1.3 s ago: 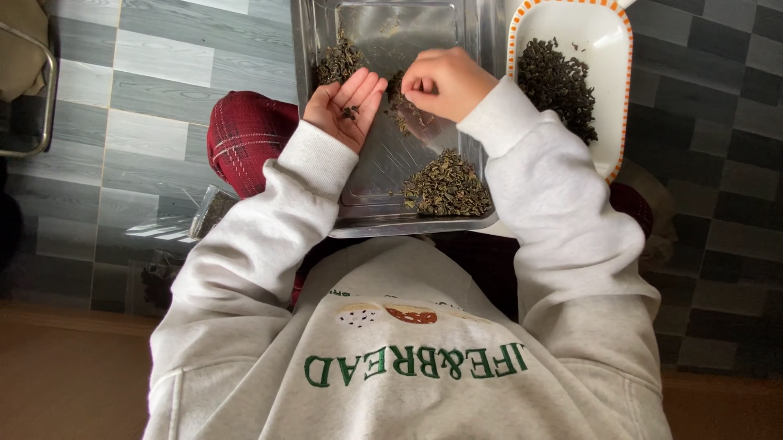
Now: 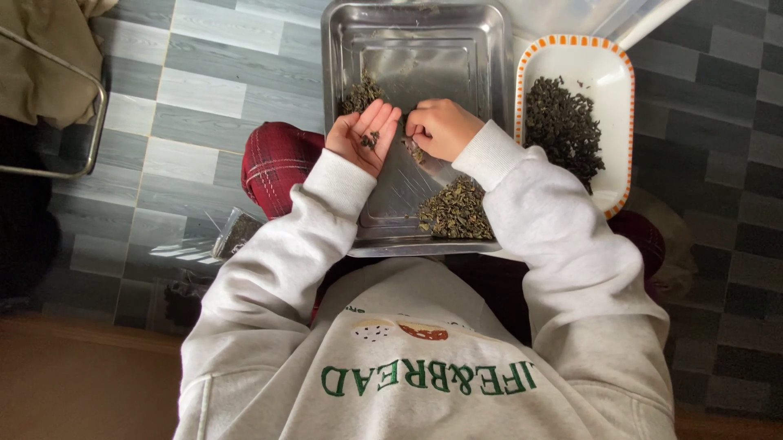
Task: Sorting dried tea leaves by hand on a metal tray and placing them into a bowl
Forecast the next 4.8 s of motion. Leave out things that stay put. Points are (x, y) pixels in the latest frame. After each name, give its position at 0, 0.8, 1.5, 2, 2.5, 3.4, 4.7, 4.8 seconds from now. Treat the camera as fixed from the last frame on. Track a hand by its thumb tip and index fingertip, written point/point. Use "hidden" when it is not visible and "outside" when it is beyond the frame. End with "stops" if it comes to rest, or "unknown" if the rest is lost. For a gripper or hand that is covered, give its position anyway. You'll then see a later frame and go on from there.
right hand: (415, 138)/(416, 134) (386, 133)/(388, 121) (451, 114)/(443, 87) (446, 115)/(442, 107) (441, 113)/(439, 108) (442, 112)/(438, 110) stops

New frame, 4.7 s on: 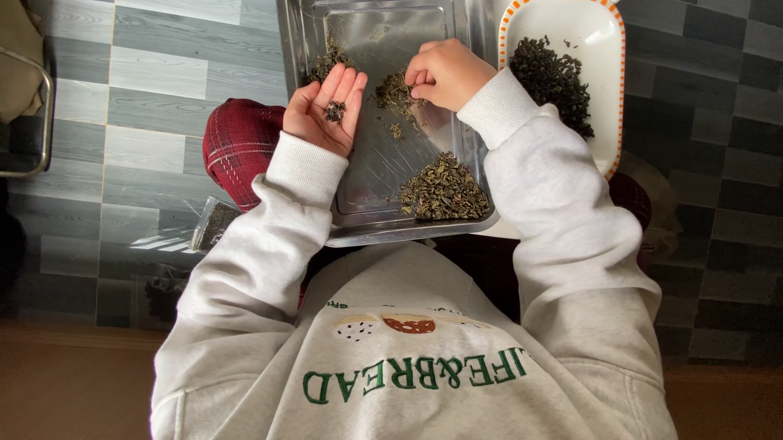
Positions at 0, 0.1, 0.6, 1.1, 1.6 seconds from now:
small bunch of dark tea leaves: (334, 112) (334, 113) (348, 120) stops
left hand: (318, 84)/(342, 69) (318, 84)/(342, 70) (337, 92)/(350, 91) (332, 92)/(361, 82) (334, 93)/(365, 84)
right hand: (413, 91)/(409, 86) (414, 88)/(410, 87) (365, 103)/(355, 92) (401, 98)/(405, 92) (402, 90)/(400, 88)

